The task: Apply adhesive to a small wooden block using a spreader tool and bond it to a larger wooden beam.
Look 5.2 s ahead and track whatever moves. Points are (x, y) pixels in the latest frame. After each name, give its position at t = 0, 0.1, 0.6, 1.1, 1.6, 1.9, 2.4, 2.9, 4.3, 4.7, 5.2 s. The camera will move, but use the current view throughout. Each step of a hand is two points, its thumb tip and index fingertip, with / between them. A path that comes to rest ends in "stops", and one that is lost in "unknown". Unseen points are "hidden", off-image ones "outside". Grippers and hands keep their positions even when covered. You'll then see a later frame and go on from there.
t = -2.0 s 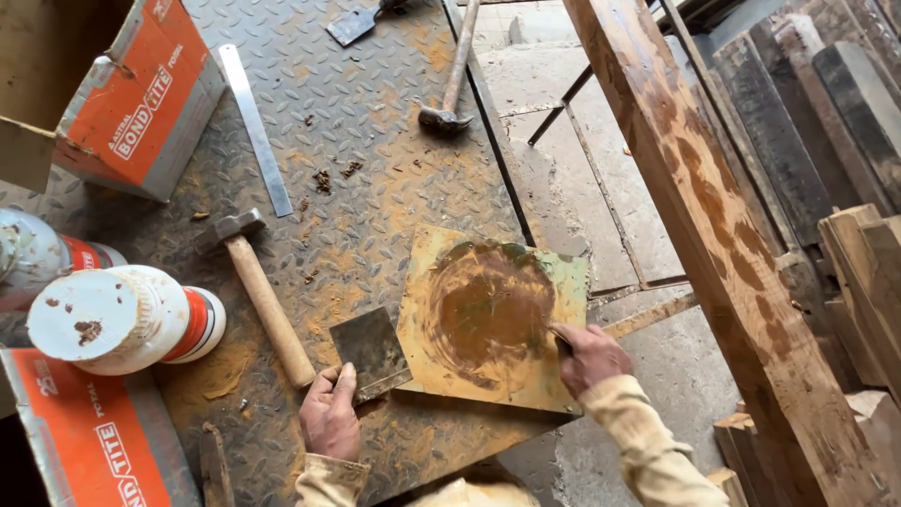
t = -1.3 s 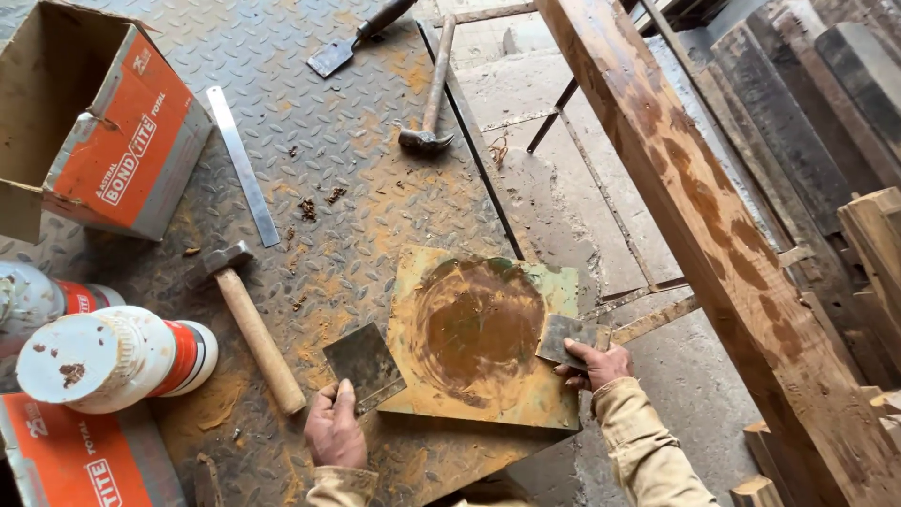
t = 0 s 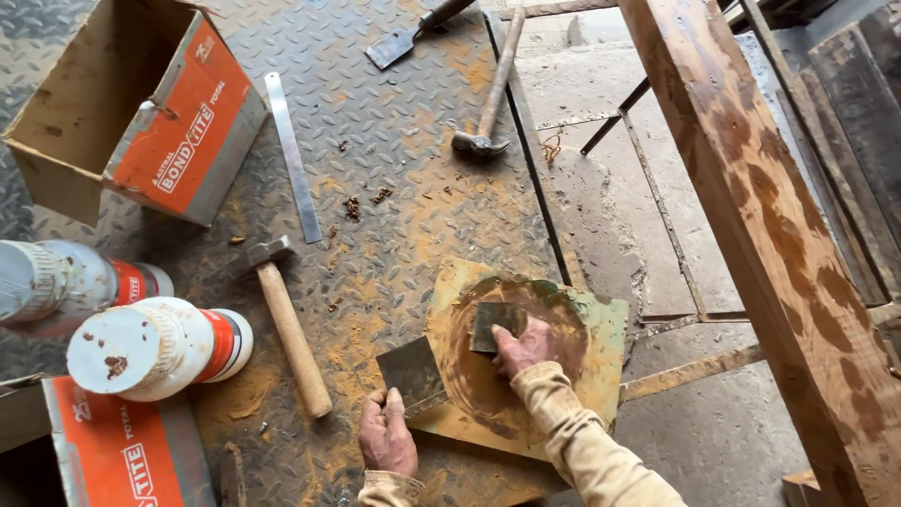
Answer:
dark square metal scraper: (411, 375) (408, 374) (407, 379) (405, 380) (401, 376) (405, 376) (406, 377) (409, 376) (402, 367) (396, 363) (387, 364)
small metal spreader blade: (496, 325) (488, 322) (552, 331) (469, 310) (572, 341) (563, 331) (547, 315) (516, 297) (449, 325) (592, 339) (571, 323)
left hand: (393, 392)/(396, 395) (391, 392)/(395, 394) (387, 395)/(392, 396) (386, 399)/(392, 401) (383, 395)/(387, 394) (385, 392)/(390, 391) (387, 392)/(391, 391) (388, 390)/(392, 391) (386, 384)/(389, 385) (381, 379)/(387, 384) (372, 381)/(378, 387)
right hand: (499, 326)/(501, 324) (488, 325)/(493, 322) (548, 332)/(555, 334) (469, 315)/(476, 316) (568, 341)/(576, 351) (560, 330)/(569, 348) (544, 314)/(550, 331) (516, 300)/(520, 303) (450, 328)/(460, 337) (592, 337)/(591, 346) (570, 324)/(577, 335)

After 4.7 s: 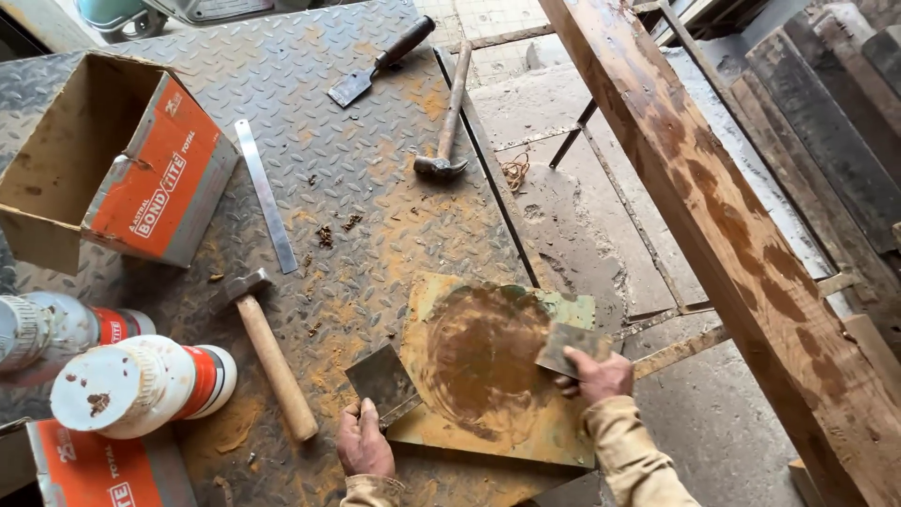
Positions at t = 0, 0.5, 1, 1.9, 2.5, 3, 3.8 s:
dark square metal scraper: (383, 384) (373, 386) (380, 386) (384, 375) (384, 374) (387, 371) (382, 363)
small metal spreader blade: (573, 349) (552, 334) (524, 316) (545, 336) (471, 307) (617, 326) (642, 359)
left hand: (368, 401)/(375, 406) (358, 403)/(365, 409) (362, 403)/(367, 407) (368, 392)/(373, 395) (366, 390)/(371, 392) (371, 384)/(375, 387) (365, 382)/(369, 388)
right hand: (572, 347)/(574, 356) (551, 336)/(559, 346) (526, 321)/(530, 333) (544, 334)/(548, 341) (468, 313)/(475, 314) (618, 334)/(622, 338) (646, 359)/(643, 369)

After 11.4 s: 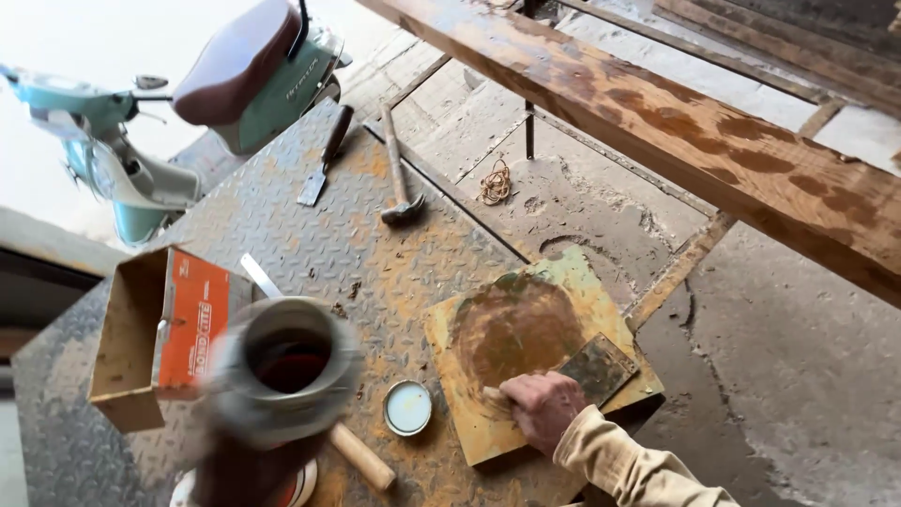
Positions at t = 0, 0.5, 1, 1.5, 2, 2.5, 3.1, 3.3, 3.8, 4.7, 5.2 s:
dark square metal scraper: (598, 370) (598, 370) (535, 435) (531, 424) stops
small metal spreader blade: (496, 397) (571, 324) (539, 383) (561, 377) (556, 368) (556, 372) (547, 365) (549, 364) (549, 359) (527, 306) (513, 316)
greyish adhesive bottle with orange label: (275, 401) (408, 328) (417, 328) (405, 330) (385, 318) (377, 299) (379, 274) (381, 271) (383, 273) (422, 314) (415, 304)
left hand: outside/(380, 459) (430, 372)/(405, 290) (428, 366)/(421, 289) (413, 351)/(416, 295) (385, 354)/(405, 279) (374, 334)/(400, 263) (374, 315)/(402, 237) (377, 312)/(403, 234) (384, 314)/(398, 233) (440, 359)/(410, 274) (441, 346)/(399, 265)
right hand: (512, 401)/(509, 392) (574, 337)/(566, 326) (543, 399)/(537, 382) (555, 381)/(554, 360) (552, 370)/(547, 352) (550, 370)/(548, 354) (545, 369)/(544, 352) (546, 369)/(546, 352) (547, 366)/(546, 348) (545, 315)/(540, 297) (530, 324)/(523, 307)

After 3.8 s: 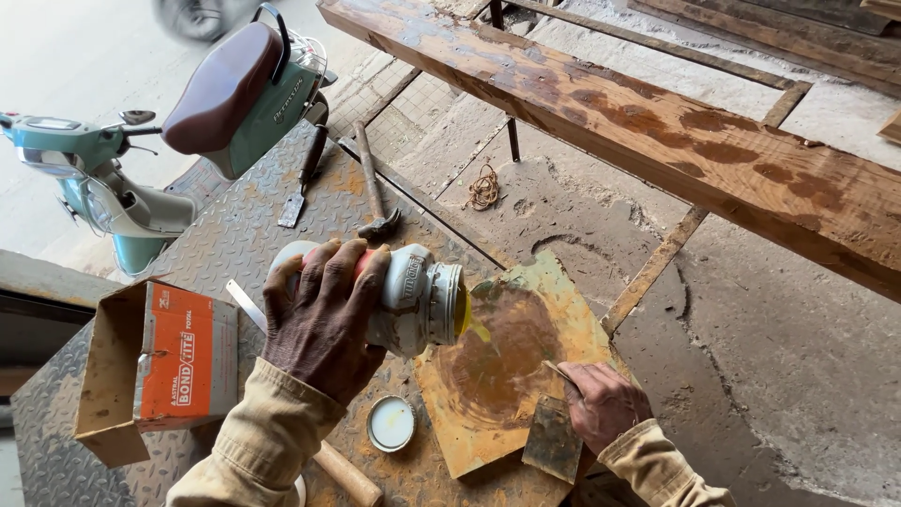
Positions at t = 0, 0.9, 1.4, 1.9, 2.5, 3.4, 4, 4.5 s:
small metal spreader blade: (560, 373) (523, 318) (506, 329) (488, 348) (574, 366) (606, 327) stops
greyish adhesive bottle with orange label: (373, 296) (420, 337) (413, 327) (400, 321) (389, 330) (354, 373) (403, 454) (478, 432)
greyish ribbed bottle cap: (391, 422) (391, 422) (391, 422) (391, 422) (391, 422) (391, 422) (403, 379) (326, 466)
left hand: (379, 339)/(383, 252) (445, 383)/(403, 295) (445, 370)/(391, 287) (440, 355)/(376, 289) (430, 358)/(363, 300) (404, 398)/(328, 351) (462, 475)/(376, 445) (528, 464)/(440, 425)
right hand: (566, 382)/(564, 363) (555, 327)/(548, 308) (541, 338)/(531, 321) (544, 354)/(526, 333) (604, 359)/(584, 354) (492, 401)/(487, 349) (447, 346)/(457, 327) (458, 370)/(459, 331)

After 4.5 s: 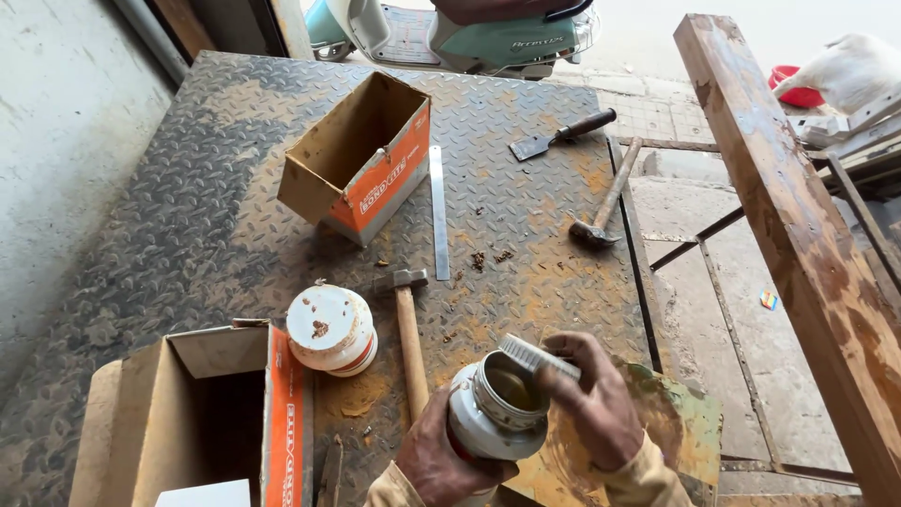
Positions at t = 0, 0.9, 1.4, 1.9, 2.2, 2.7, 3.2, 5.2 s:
greyish adhesive bottle with orange label: (496, 411) (543, 435) (562, 410) (552, 302) (383, 184) (331, 247) (306, 274) (260, 252)
greyish ribbed bottle cap: (539, 359) (560, 411) (595, 394) (564, 277) (378, 141) (321, 206) (287, 253) (230, 222)
white adhesive bottle with orange label: (339, 337) (339, 337) (339, 337) (339, 337) (339, 337) (339, 337) (327, 349) (471, 489)
stained white bottle cap: (322, 318) (322, 318) (322, 318) (322, 318) (322, 318) (322, 318) (321, 334) (547, 460)
left hand: (512, 470)/(470, 373) (538, 494)/(530, 375) (572, 478)/(544, 367) (559, 412)/(502, 339) (422, 325)/(364, 268) (342, 250)/(308, 217) (300, 309)/(270, 254) outside/(420, 487)
right hand: (550, 372)/(551, 343) (593, 413)/(574, 321) (585, 327)/(560, 281) (649, 318)/(636, 252) (651, 281)/(626, 245) (422, 394)/(431, 292) (387, 386)/(374, 298) (556, 416)/(526, 415)

